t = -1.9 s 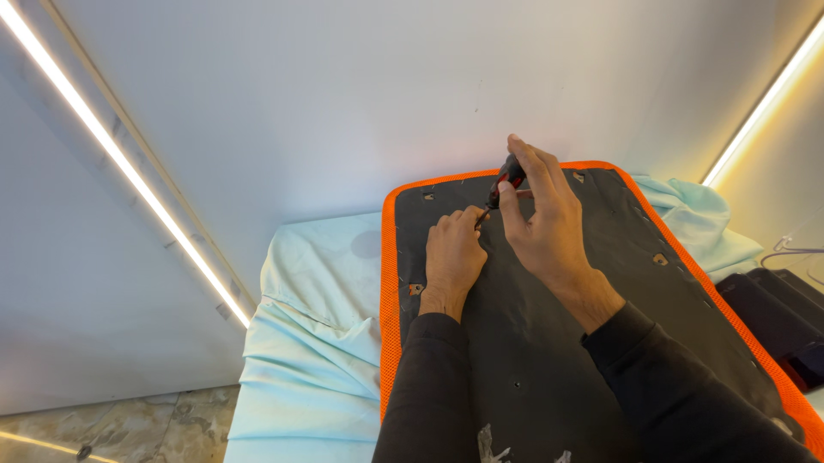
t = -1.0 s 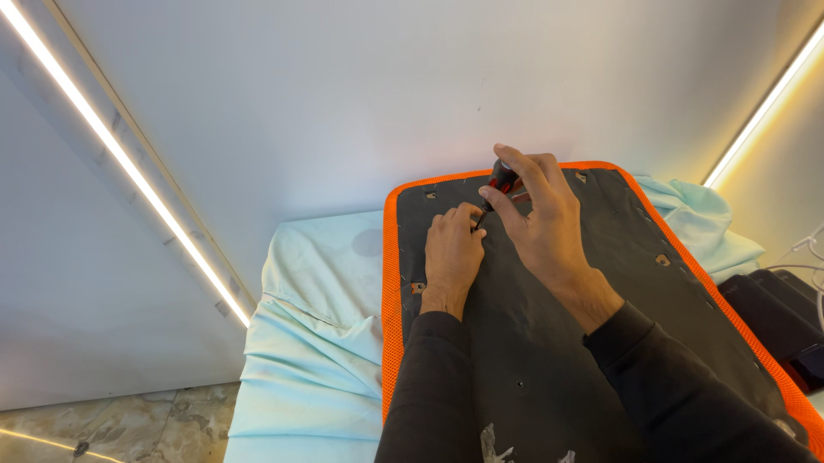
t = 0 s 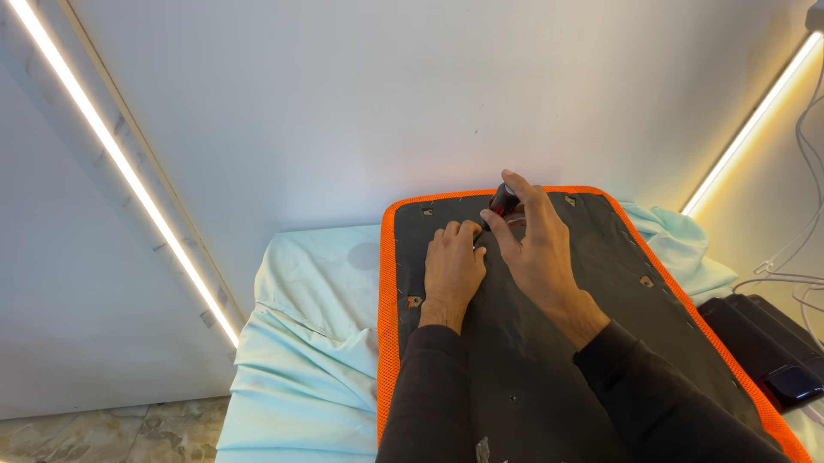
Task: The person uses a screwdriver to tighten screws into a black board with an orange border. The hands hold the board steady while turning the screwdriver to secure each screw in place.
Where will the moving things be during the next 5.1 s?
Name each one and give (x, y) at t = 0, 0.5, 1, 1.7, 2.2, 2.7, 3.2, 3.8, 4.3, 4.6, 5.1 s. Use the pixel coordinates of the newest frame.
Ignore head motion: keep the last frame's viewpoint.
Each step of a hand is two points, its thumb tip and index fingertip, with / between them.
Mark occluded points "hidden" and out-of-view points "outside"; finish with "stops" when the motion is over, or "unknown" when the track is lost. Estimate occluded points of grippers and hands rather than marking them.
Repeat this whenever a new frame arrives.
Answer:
red and black screwdriver: (496, 211) (558, 188) (605, 195) (599, 194) (604, 194) (602, 193) (596, 187) (599, 189) (596, 188) (601, 187) (602, 200)
left hand: (481, 250)/(476, 234) (463, 244)/(469, 224) (549, 251)/(541, 210) (568, 274)/(554, 231) (575, 276)/(559, 234) stops
right hand: (486, 213)/(505, 170) (567, 175)/(616, 135) (611, 179)/(656, 143) (587, 192)/(627, 156) (601, 190)/(642, 174) (586, 194)/(614, 187) (588, 194)/(600, 185) (588, 192)/(608, 183) (586, 194)/(599, 179) (591, 192)/(619, 180) (579, 195)/(592, 182)

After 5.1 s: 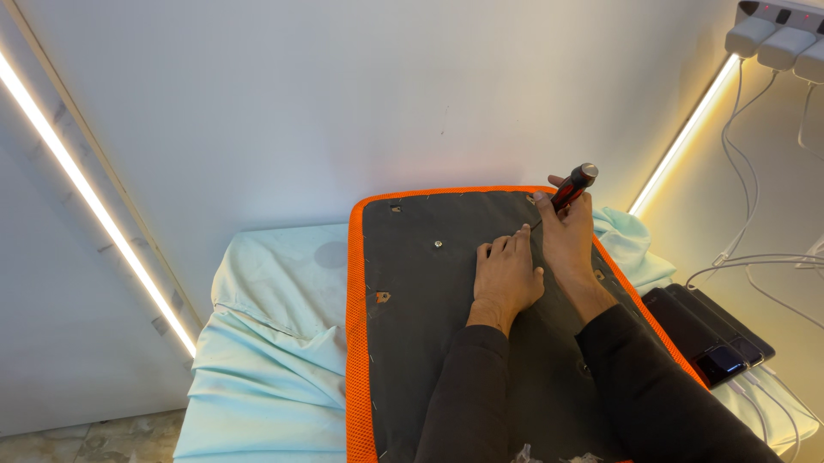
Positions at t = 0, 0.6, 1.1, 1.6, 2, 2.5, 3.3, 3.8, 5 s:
right hand: (539, 194)/(551, 182) (542, 194)/(571, 182) (545, 191)/(576, 179) (540, 195)/(567, 181) (547, 191)/(573, 172) (548, 193)/(577, 170) (551, 192)/(580, 169) (551, 193)/(578, 173) (557, 193)/(588, 170)

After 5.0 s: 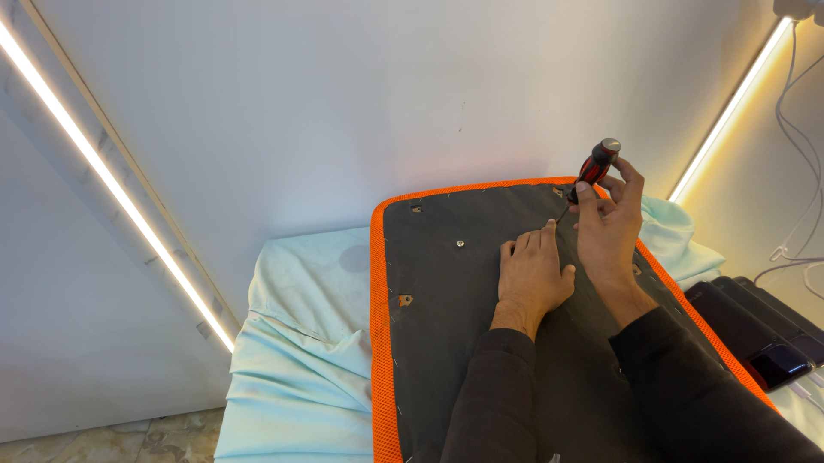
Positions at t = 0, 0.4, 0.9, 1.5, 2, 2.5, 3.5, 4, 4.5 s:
red and black screwdriver: (585, 181) (583, 187) (582, 186) (594, 213) (579, 231) (519, 218) (535, 233) (525, 234) (524, 234)
left hand: (570, 270)/(547, 223) (571, 269)/(548, 222) (571, 274)/(547, 220) (574, 276)/(550, 219) (569, 273)/(551, 218) (544, 233)/(513, 195) (560, 266)/(561, 223) (554, 261)/(553, 218) (553, 263)/(549, 215)
right hand: (582, 185)/(615, 159) (566, 189)/(598, 174) (567, 191)/(595, 169) (588, 191)/(596, 189) (575, 203)/(572, 206) (552, 217)/(552, 208) (568, 226)/(574, 222) (578, 237)/(575, 225) (582, 235)/(572, 222)

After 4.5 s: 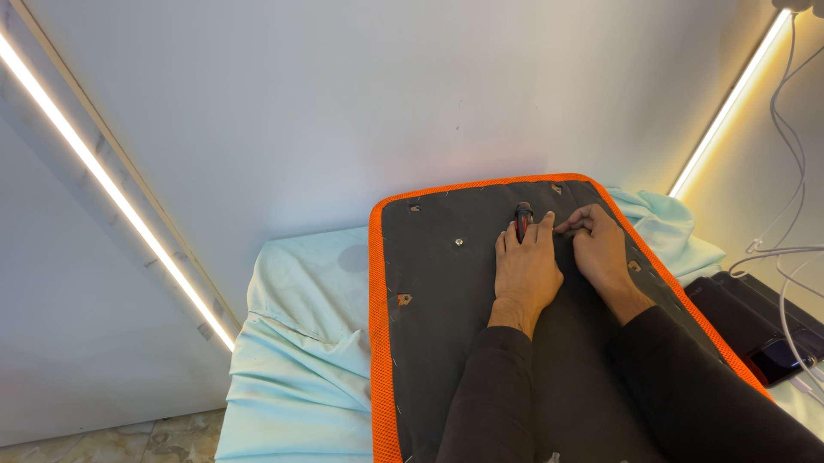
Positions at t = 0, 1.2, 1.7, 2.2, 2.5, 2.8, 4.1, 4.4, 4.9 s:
red and black screwdriver: (523, 231) (523, 232) (524, 233) (525, 233) (525, 231) (525, 232) (525, 232) (525, 231) (501, 209)
left hand: (552, 261)/(547, 213) (558, 259)/(546, 212) (559, 260)/(550, 211) (557, 259)/(549, 212) (557, 261)/(550, 217) (558, 259)/(548, 214) (559, 260)/(550, 216) (554, 260)/(549, 216) (529, 248)/(526, 204)
right hand: (581, 232)/(570, 219) (578, 233)/(559, 222) (579, 232)/(562, 223) (570, 232)/(557, 222) (576, 230)/(565, 222) (579, 228)/(569, 223) (580, 227)/(572, 232) (572, 231)/(564, 234) (542, 234)/(549, 226)

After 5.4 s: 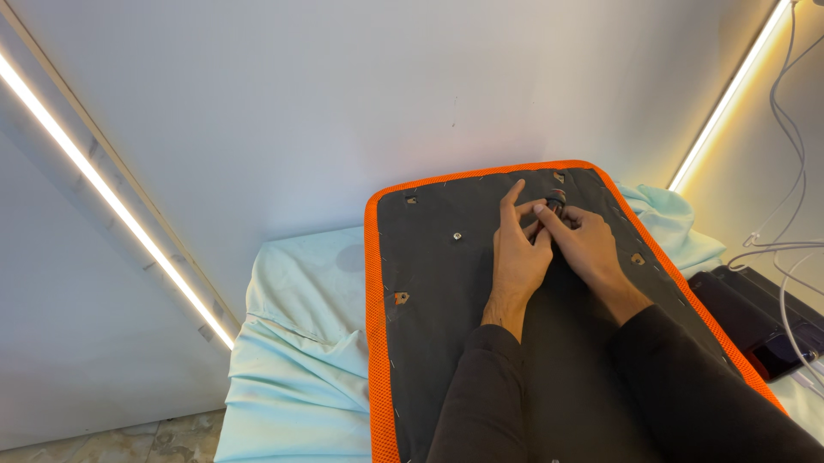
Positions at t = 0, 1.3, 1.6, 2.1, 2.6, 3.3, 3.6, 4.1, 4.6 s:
red and black screwdriver: (547, 219) (600, 191) (607, 189) (605, 188) (601, 189) (588, 178) (600, 179) (603, 184) (593, 177)
left hand: (546, 225)/(521, 181) (559, 257)/(547, 220) (560, 256)/(549, 220) (559, 255)/(549, 219) (559, 258)/(549, 226) (568, 262)/(541, 205) (567, 259)/(537, 202) (569, 260)/(541, 201) (573, 264)/(545, 209)
right hand: (544, 213)/(549, 234) (586, 185)/(592, 178) (595, 181)/(604, 168) (592, 182)/(600, 168) (585, 184)/(595, 170) (572, 188)/(604, 168) (579, 183)/(598, 174) (579, 182)/(593, 166) (577, 183)/(605, 176)

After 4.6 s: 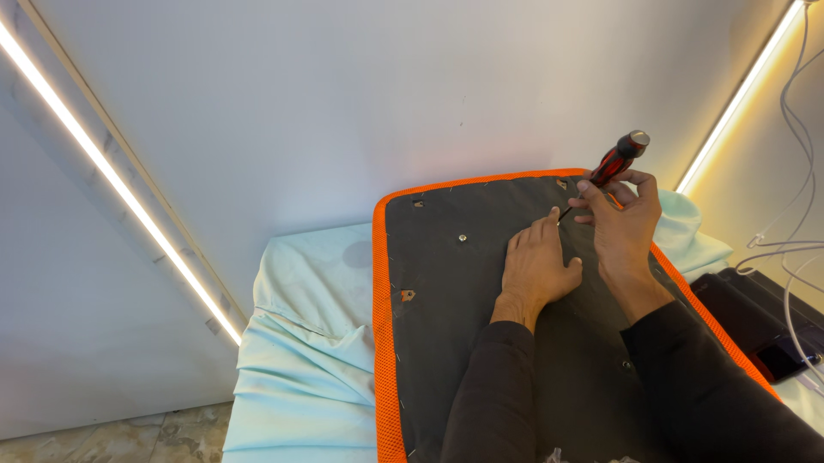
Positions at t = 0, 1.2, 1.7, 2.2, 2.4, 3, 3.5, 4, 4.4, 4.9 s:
red and black screwdriver: (601, 176) (604, 171) (609, 174) (607, 177) (617, 175) (520, 225) (533, 227) (534, 226) (549, 228) (544, 228)
left hand: (579, 263)/(552, 208) (582, 271)/(554, 210) (581, 268)/(554, 209) (573, 256)/(552, 209) (548, 229)/(545, 208) (537, 214)/(516, 202) (549, 224)/(509, 197) (543, 232)/(512, 191) (554, 249)/(530, 204) (549, 245)/(531, 206)
right hand: (585, 182)/(613, 176) (594, 183)/(618, 160) (593, 183)/(623, 161) (594, 183)/(617, 162) (602, 174)/(636, 147) (546, 228)/(559, 221) (551, 224)/(558, 217) (550, 225)/(558, 222) (559, 225)/(560, 216) (557, 222)/(560, 220)

